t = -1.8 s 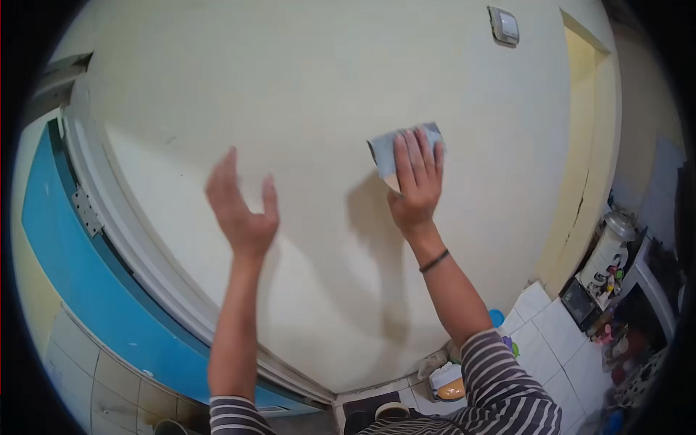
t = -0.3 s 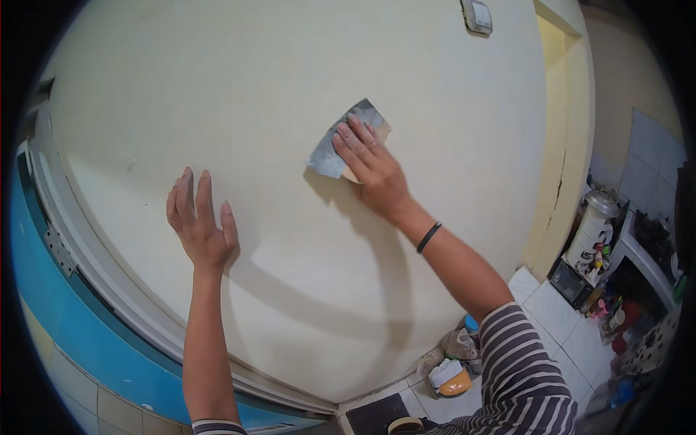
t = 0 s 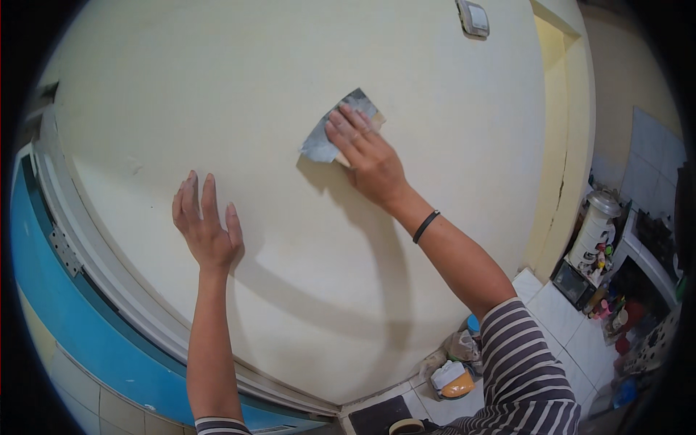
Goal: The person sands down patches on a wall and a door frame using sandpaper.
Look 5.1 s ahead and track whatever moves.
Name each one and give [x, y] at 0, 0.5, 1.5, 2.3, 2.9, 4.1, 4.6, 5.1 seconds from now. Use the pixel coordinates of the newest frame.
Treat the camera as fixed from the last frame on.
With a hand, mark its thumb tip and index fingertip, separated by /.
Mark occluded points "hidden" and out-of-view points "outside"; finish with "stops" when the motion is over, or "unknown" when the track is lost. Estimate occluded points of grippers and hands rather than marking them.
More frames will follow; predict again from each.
gray sandpaper sheet: [341, 129] [298, 116] [235, 87] [219, 134] [184, 250] [148, 233] [145, 231] [160, 252]
left hand: [224, 207]/[210, 174] [230, 207]/[214, 173] [244, 209]/[227, 175] [152, 286]/[127, 267] [140, 289]/[116, 270] [148, 294]/[127, 273] stops
right hand: [347, 148]/[334, 114] [309, 133]/[296, 100] [247, 96]/[225, 77] [233, 152]/[206, 142] [191, 249]/[170, 245] [161, 243]/[146, 245] [160, 244]/[142, 241] [173, 263]/[157, 258]

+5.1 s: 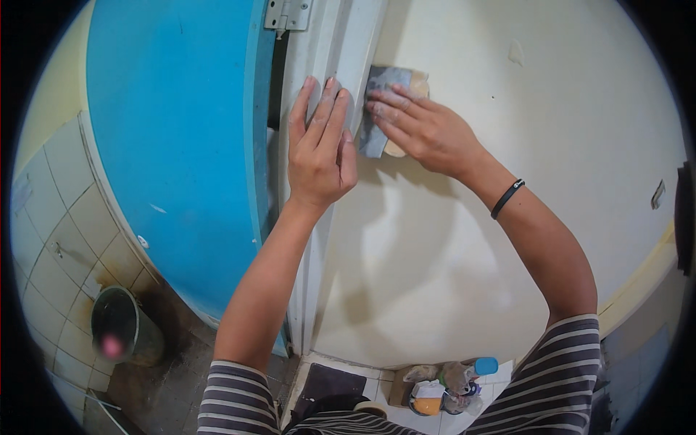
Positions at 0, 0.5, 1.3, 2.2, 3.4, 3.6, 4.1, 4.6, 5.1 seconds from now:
gray sandpaper sheet: [393, 111] [396, 121] [387, 123] outside [355, 236] [379, 182] [359, 219] [361, 219] [356, 221]
right hand: [397, 132]/[381, 111] [393, 153]/[384, 132] [392, 144]/[380, 122] [428, 21]/[402, 10] [355, 253]/[352, 235] [374, 212]/[372, 190] [360, 240]/[353, 216] [361, 237]/[359, 217] [361, 235]/[358, 221]

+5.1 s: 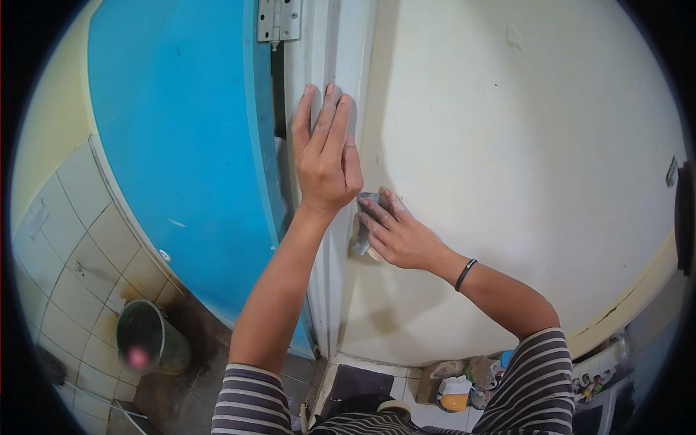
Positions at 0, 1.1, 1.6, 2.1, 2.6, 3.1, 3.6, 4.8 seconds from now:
gray sandpaper sheet: [374, 224] [374, 227] [372, 228] [374, 219] [386, 228] [380, 218] [377, 212] [401, 249]
right hand: [381, 238]/[377, 224] [378, 228]/[368, 211] [375, 227]/[365, 207] [381, 214]/[373, 191] [388, 228]/[371, 206] [382, 216]/[367, 192] [383, 214]/[370, 188] [407, 247]/[394, 224]

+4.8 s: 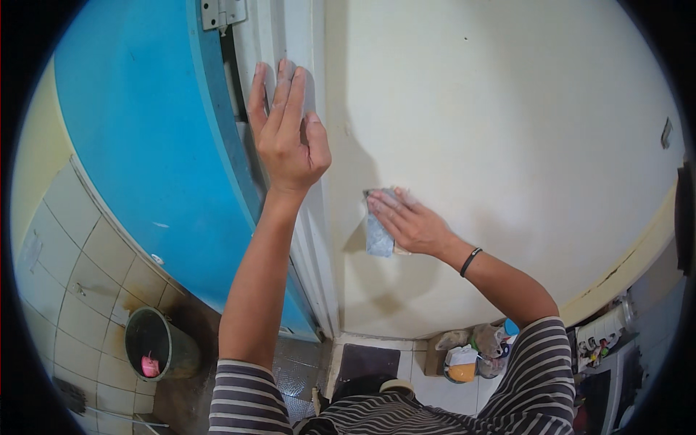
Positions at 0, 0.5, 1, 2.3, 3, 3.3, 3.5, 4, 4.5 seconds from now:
gray sandpaper sheet: [387, 223] [371, 181] [363, 186] [363, 86] [487, 194] [434, 202] [451, 204] [445, 214] [440, 209]
left hand: [304, 117]/[304, 69] [303, 120]/[302, 74] [306, 118]/[305, 72] [303, 118]/[305, 73] [280, 128]/[278, 84] [277, 114]/[273, 78] [276, 115]/[269, 80] [278, 107]/[273, 75] [277, 113]/[272, 79]
right hand: [394, 220]/[378, 197] [375, 181]/[362, 159] [364, 186]/[349, 163] [371, 87]/[355, 62] [485, 196]/[488, 171] [434, 204]/[432, 180] [450, 205]/[446, 183] [443, 210]/[439, 190] [437, 203]/[434, 183]

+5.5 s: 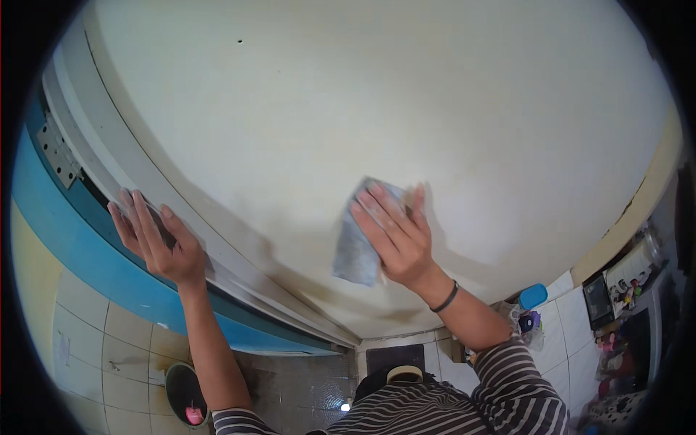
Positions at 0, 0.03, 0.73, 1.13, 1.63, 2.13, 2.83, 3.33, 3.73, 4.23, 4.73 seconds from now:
gray sandpaper sheet: [367, 231] [376, 235] [381, 237] [391, 236] [374, 211] [385, 227] [344, 204] [316, 208] [252, 172] [248, 180] [233, 167]
right hand: [362, 220]/[349, 203] [366, 223]/[354, 206] [379, 225]/[370, 207] [391, 224]/[382, 201] [381, 211]/[374, 184] [387, 217]/[380, 190] [355, 199]/[339, 168] [325, 202]/[310, 172] [270, 171]/[251, 136] [254, 172]/[235, 139] [251, 165]/[228, 132]

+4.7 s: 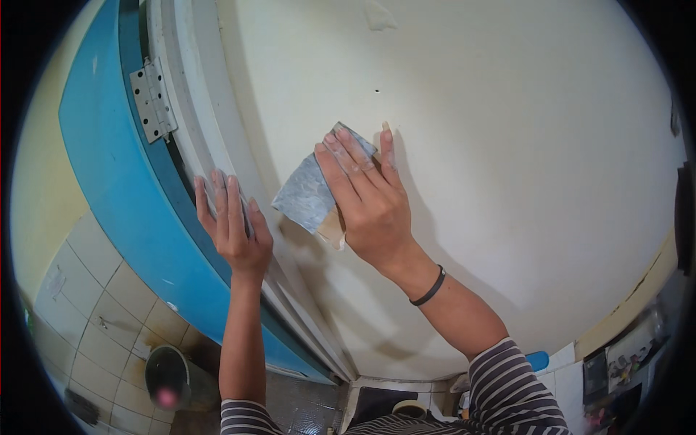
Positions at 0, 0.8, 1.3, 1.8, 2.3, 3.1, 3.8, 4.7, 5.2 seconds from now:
gray sandpaper sheet: [324, 183] [348, 199] [327, 185] [349, 198] [326, 175] [325, 167] [316, 178] [423, 270] [404, 308]
right hand: [340, 186]/[328, 153] [354, 192]/[345, 160] [343, 182]/[333, 148] [356, 190]/[346, 158] [340, 170]/[330, 138] [338, 166]/[328, 134] [334, 176]/[324, 143] [404, 274]/[400, 245] [398, 312]/[393, 292]

